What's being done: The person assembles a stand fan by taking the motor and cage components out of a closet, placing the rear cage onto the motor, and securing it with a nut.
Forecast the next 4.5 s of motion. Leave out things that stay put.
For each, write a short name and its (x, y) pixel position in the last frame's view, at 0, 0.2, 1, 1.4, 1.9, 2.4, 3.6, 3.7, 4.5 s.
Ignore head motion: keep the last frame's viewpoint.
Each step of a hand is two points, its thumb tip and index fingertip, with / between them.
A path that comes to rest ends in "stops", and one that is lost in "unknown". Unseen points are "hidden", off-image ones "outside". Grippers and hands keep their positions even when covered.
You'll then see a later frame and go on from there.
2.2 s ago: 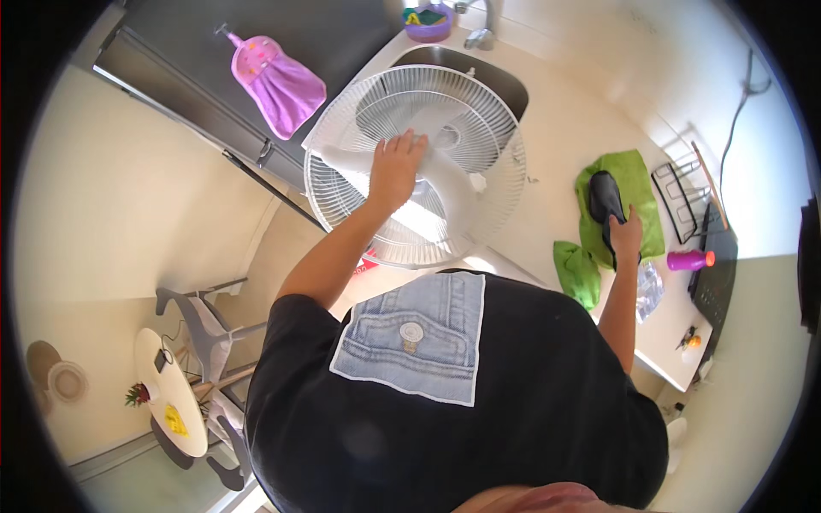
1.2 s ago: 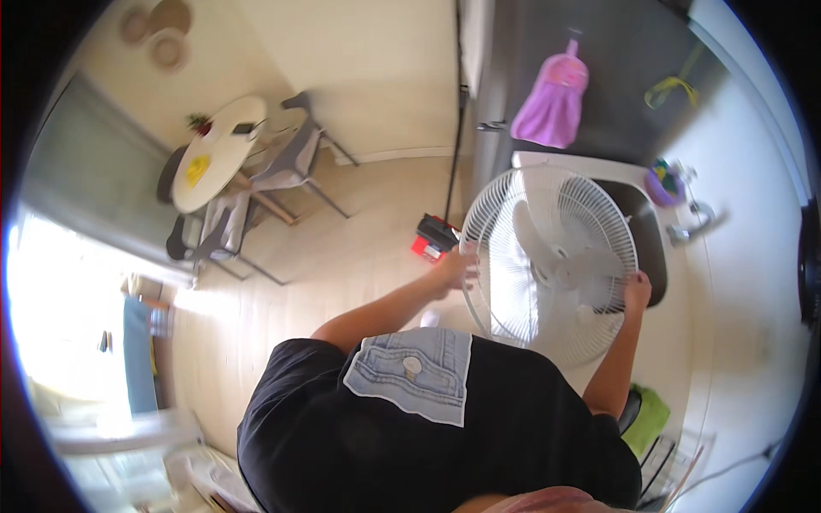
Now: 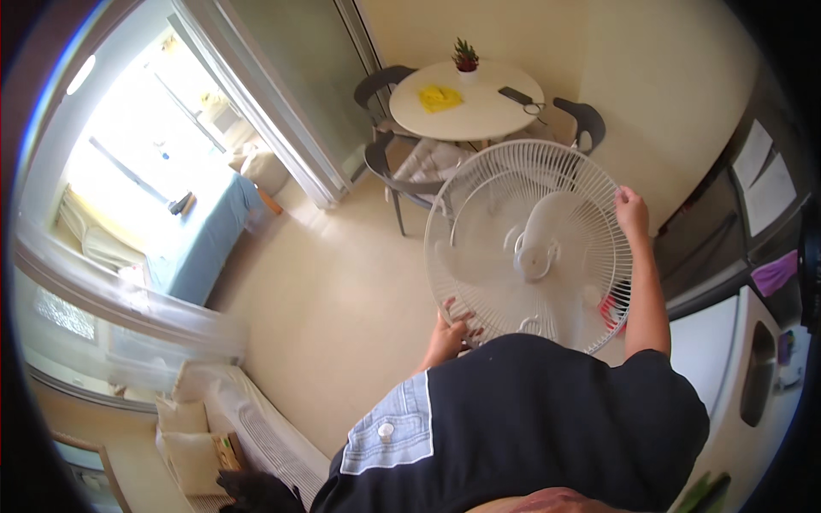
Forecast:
white fan cage with blades and nuts: (531, 250) (468, 222) (305, 161) (236, 173) (232, 163) (258, 132) (286, 114) stops
white fan stand with motor: hidden hidden hidden hidden (348, 84) (348, 84) (367, 82) stops
left hand: (465, 326)/(453, 301) (408, 291)/(397, 268) (277, 223)/(278, 215) (217, 217)/(220, 217) (209, 196)/(214, 195) (230, 157)/(236, 155) (252, 125)/(258, 127) stops
right hand: (617, 191)/(619, 188) (550, 171)/(550, 171) (348, 102)/(352, 100) (256, 125)/(259, 124) (256, 124)/(259, 123) (292, 100)/(296, 101) (376, 67)/(383, 68) (375, 67)/(383, 68) (372, 79)/(383, 67)

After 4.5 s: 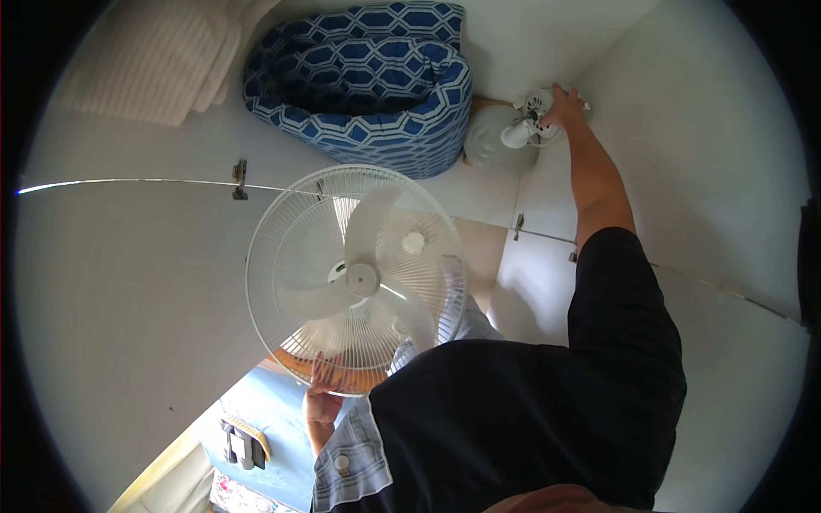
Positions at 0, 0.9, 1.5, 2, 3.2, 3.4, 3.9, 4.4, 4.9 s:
white fan cage with blades and nuts: (355, 280) (372, 297) (375, 313) (362, 346) (373, 352) (379, 352) (389, 334) (365, 285) (369, 268)
white fan stand with motor: (523, 128) (537, 128) (530, 171) (473, 252) (519, 329) (511, 317) (505, 287) (474, 246) (463, 247)
left hand: (331, 388)/(321, 353) (344, 394)/(333, 363) (342, 405)/(336, 374) (337, 417)/(333, 389) (343, 398)/(346, 379) (347, 401)/(351, 380) (365, 368)/(367, 350) (363, 322)/(364, 311) (362, 309)/(362, 297)
right hand: (545, 125)/(557, 85) (518, 122)/(536, 123) (512, 168)/(530, 165) (453, 260)/(464, 249) (497, 326)/(519, 317) (490, 321)/(510, 310) (485, 289)/(494, 282) (463, 251)/(472, 244) (452, 261)/(461, 248)

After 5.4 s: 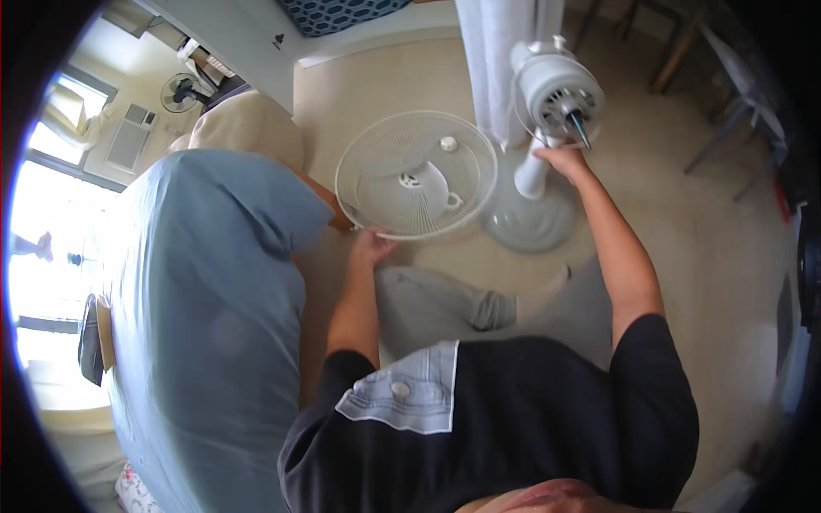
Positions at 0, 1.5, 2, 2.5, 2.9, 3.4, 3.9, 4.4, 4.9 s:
left hand: (377, 232)/(383, 225) (554, 152)/(559, 151) (562, 125)/(562, 127) (576, 123)/(574, 114) (555, 149)/(554, 144) (568, 145)/(566, 144) (567, 150)/(565, 149) (584, 178)/(586, 174) (573, 194)/(574, 193)
right hand: (526, 152)/(535, 138) (567, 150)/(565, 148) (570, 154)/(570, 142) (585, 125)/(582, 122) (578, 144)/(575, 144) (585, 158)/(581, 160) (592, 151)/(591, 126) (594, 149)/(576, 154) (580, 166)/(572, 165)

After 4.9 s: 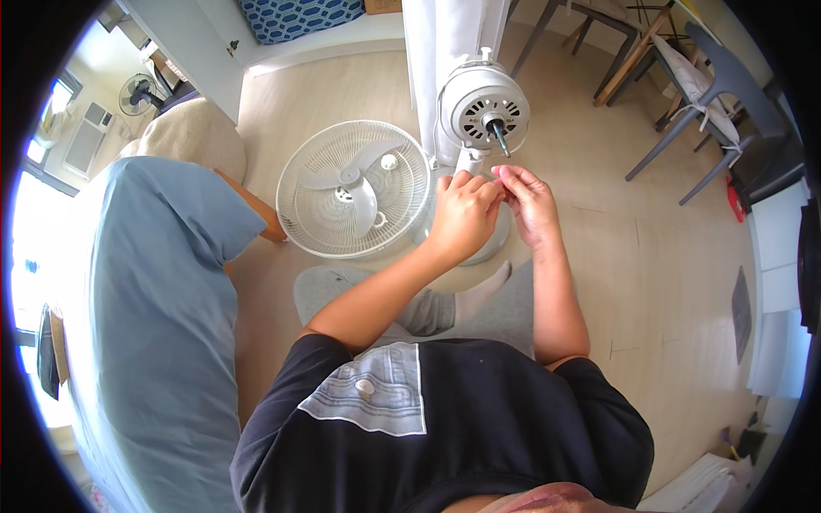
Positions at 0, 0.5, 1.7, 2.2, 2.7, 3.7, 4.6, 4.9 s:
left hand: (496, 198)/(498, 196) (484, 173)/(480, 163) (481, 131)/(483, 133) (489, 130)/(493, 134) (491, 127)/(494, 129) (472, 138)/(475, 130) (496, 121)/(487, 130) (479, 130)/(474, 137)
right hand: (506, 170)/(497, 170) (564, 205)/(559, 204) (525, 140)/(525, 125) (503, 129)/(510, 127) (513, 139)/(515, 127) (531, 121)/(529, 120) (627, 218)/(634, 212) (569, 178)/(564, 176)

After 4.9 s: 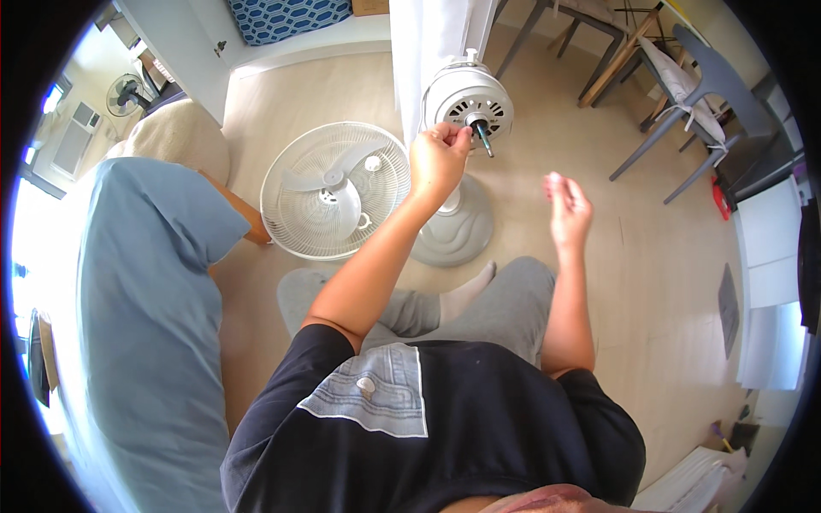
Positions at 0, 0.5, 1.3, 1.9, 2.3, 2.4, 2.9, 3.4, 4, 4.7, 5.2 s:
left hand: (467, 131)/(462, 138) (474, 121)/(470, 130) (471, 113)/(471, 121) (468, 131)/(466, 124) (473, 133)/(478, 124) (473, 128)/(475, 121) (476, 128)/(472, 140) (498, 151)/(497, 160) (492, 153)/(500, 161) (489, 148)/(492, 158) (481, 129)/(479, 136)
right hand: (555, 178)/(551, 177) (489, 147)/(493, 158) (498, 132)/(499, 125) (507, 122)/(508, 118) (518, 128)/(518, 125) (516, 132)/(515, 128) (510, 139)/(511, 130) (498, 137)/(497, 131) (514, 126)/(511, 127) (523, 138)/(520, 139) (496, 119)/(500, 123)

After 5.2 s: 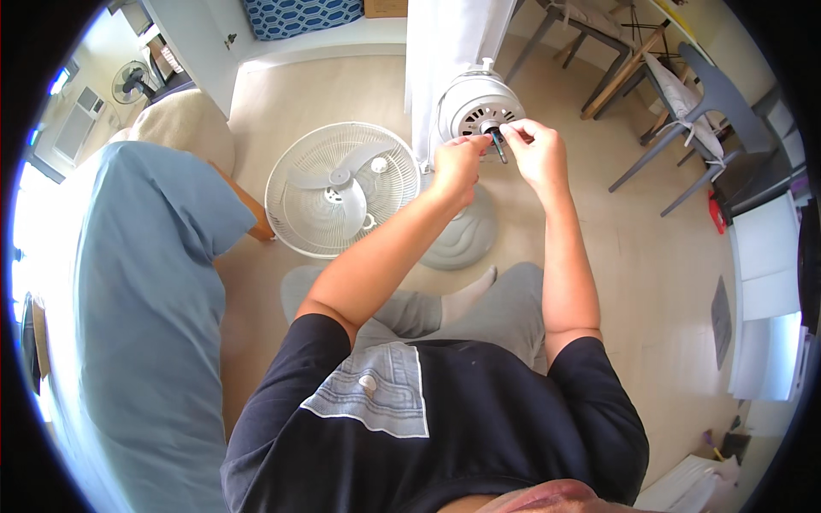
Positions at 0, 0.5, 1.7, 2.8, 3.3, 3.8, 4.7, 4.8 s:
left hand: (491, 135)/(488, 142) (492, 129)/(490, 134) (477, 137)/(477, 138) (462, 111)/(465, 114) (493, 129)/(493, 142) (477, 126)/(476, 134) (478, 135)/(473, 137) (477, 134)/(473, 138)
right hand: (506, 127)/(508, 131) (507, 149)/(517, 161) (499, 158)/(506, 164) (498, 156)/(506, 154) (503, 156)/(510, 153) (497, 159)/(503, 152) stops

